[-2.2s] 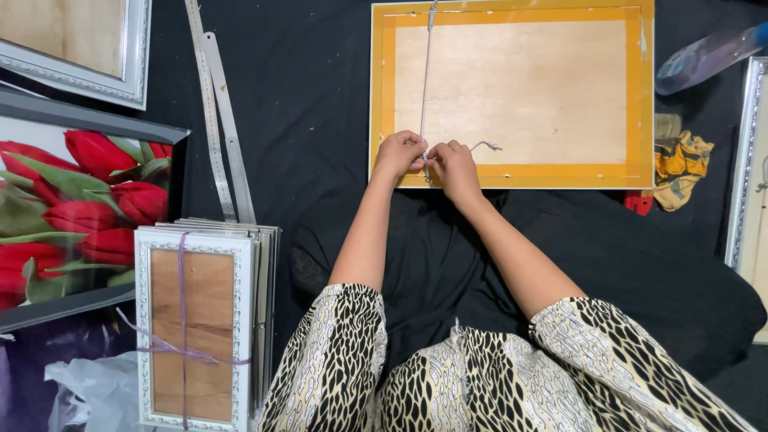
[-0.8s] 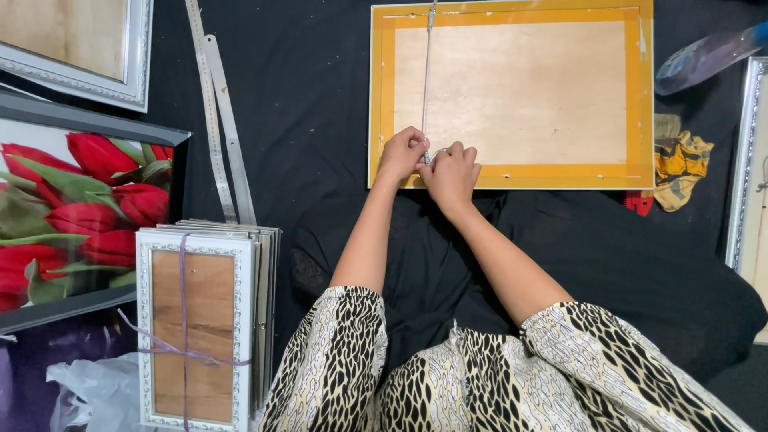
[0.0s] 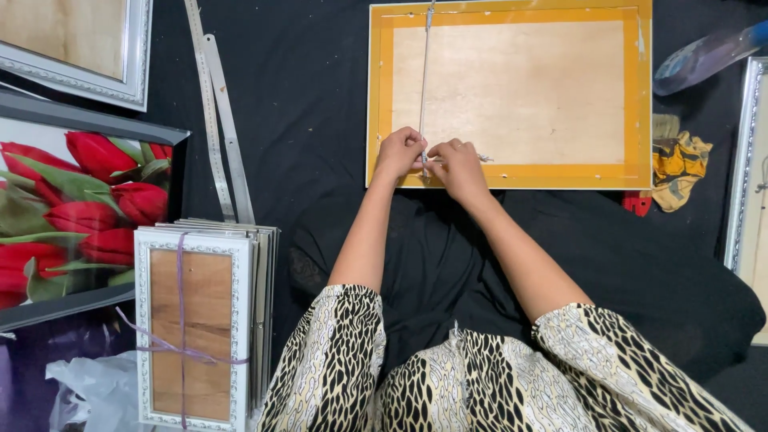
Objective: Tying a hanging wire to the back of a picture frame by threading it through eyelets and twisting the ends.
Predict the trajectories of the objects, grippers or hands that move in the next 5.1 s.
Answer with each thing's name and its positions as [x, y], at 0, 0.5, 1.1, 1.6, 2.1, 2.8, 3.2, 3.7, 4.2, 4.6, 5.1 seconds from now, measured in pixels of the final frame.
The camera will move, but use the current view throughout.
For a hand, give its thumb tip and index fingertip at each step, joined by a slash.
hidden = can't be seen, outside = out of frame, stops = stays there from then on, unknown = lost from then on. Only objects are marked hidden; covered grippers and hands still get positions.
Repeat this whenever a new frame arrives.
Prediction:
right hand: [429, 164]/[430, 156] [433, 165]/[434, 161] [431, 168]/[433, 166] [417, 178]/[425, 174] [426, 172]/[433, 175] [457, 157]/[468, 163] [423, 164]/[430, 161] [428, 163]/[434, 164] [428, 166]/[425, 167] [411, 172]/[422, 172] [426, 168]/[434, 171]

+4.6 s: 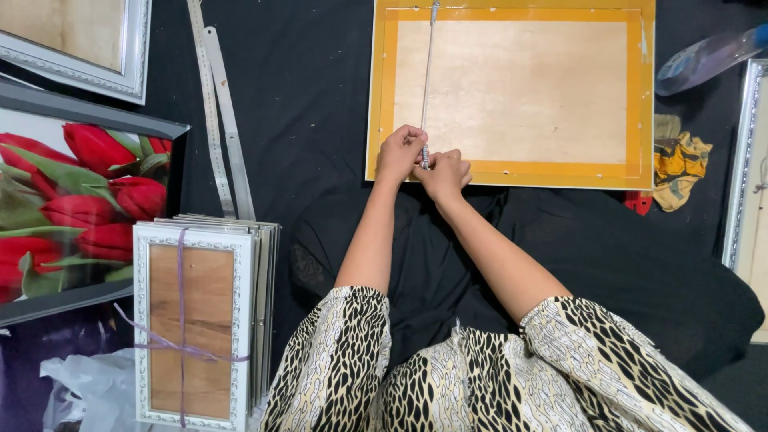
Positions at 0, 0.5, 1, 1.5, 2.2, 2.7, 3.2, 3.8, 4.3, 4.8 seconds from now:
right hand: [414, 170]/[424, 171] [430, 166]/[438, 169] [424, 158]/[429, 162] [454, 163]/[463, 167] [434, 164]/[437, 160] [424, 170]/[428, 171] [427, 158]/[431, 162] [427, 155]/[428, 158] [430, 158]/[431, 157] [433, 157]/[436, 156]

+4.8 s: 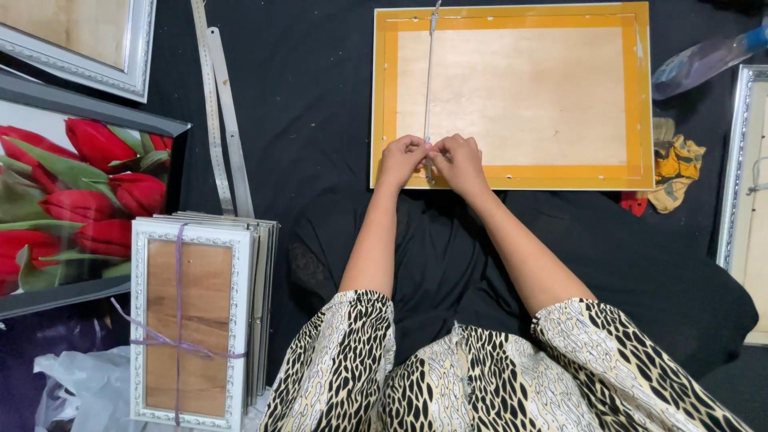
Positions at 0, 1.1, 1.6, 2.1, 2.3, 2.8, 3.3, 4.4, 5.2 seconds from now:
right hand: [430, 156]/[433, 155] [429, 156]/[432, 159] [431, 162]/[427, 160] [417, 162]/[421, 168] [415, 167]/[425, 171] [428, 165]/[436, 164] [430, 154]/[429, 162] [431, 162]/[435, 158] [434, 158]/[441, 160]

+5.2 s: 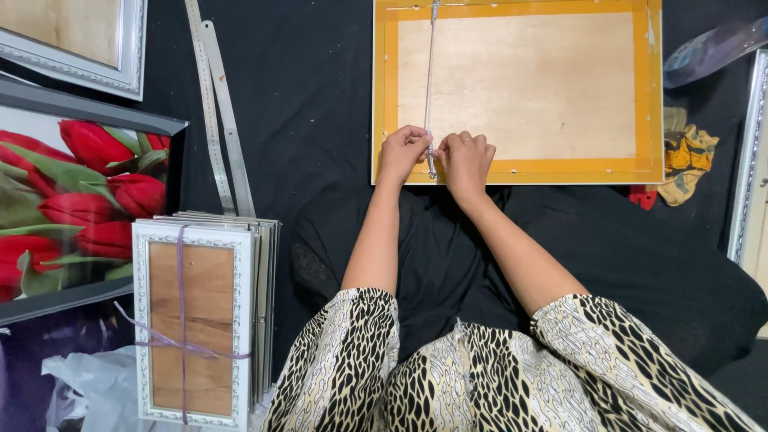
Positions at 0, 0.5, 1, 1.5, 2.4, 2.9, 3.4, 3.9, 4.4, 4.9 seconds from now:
left hand: [430, 138]/[428, 135] [429, 138]/[428, 134] [429, 139]/[428, 136] [427, 138]/[426, 135] [429, 140]/[428, 135] [427, 137]/[426, 134] [434, 143]/[428, 140] [431, 143]/[426, 137] [423, 156]/[427, 157] [427, 164]/[426, 160]
right hand: [437, 153]/[444, 154] [430, 154]/[427, 158] [428, 162]/[434, 162] [437, 154]/[441, 153] [418, 170]/[430, 165] [427, 159]/[432, 161] [437, 156]/[438, 157] [434, 155]/[437, 159] [436, 158]/[430, 157] [434, 163]/[431, 159]

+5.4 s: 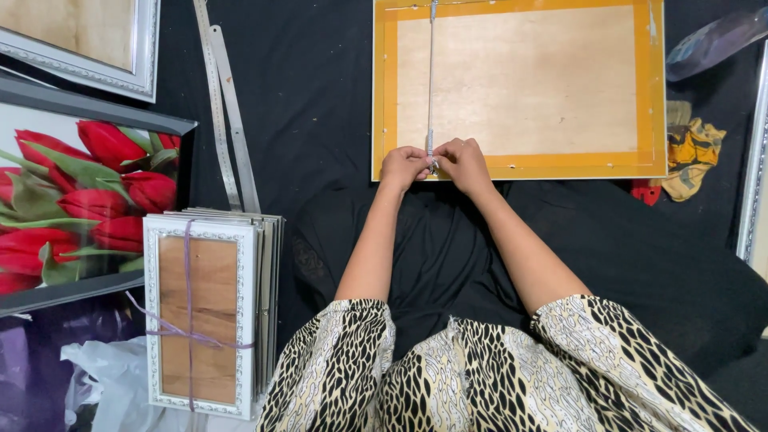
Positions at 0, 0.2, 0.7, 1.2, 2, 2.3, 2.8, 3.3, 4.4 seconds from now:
left hand: [430, 160]/[425, 156] [429, 163]/[428, 159] [427, 163]/[425, 161] [430, 156]/[427, 153] [436, 133]/[435, 134] [440, 150]/[434, 137] [433, 158]/[435, 134] [435, 113]/[439, 123] [426, 109]/[429, 117]
right hand: [435, 159]/[433, 156] [434, 164]/[436, 162] [437, 167]/[436, 167] [445, 153]/[440, 148] [442, 148]/[442, 144] [440, 146]/[442, 144] [443, 145]/[445, 144] [441, 126]/[440, 126] [437, 149]/[440, 145]

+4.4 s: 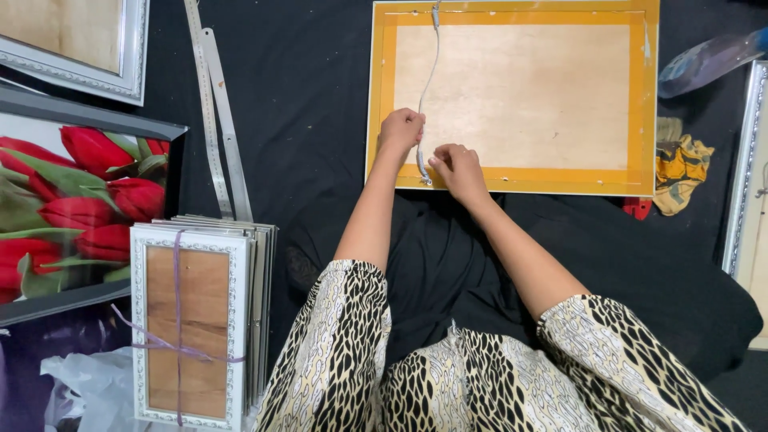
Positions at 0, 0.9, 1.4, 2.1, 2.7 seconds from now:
left hand: [422, 120]/[424, 128] [429, 166]/[425, 156] [424, 135]/[426, 136] [410, 131]/[413, 130] [386, 133]/[373, 142]
right hand: [432, 159]/[435, 155] [433, 176]/[439, 180] [419, 148]/[421, 148] [421, 160]/[421, 152] [525, 193]/[524, 145]

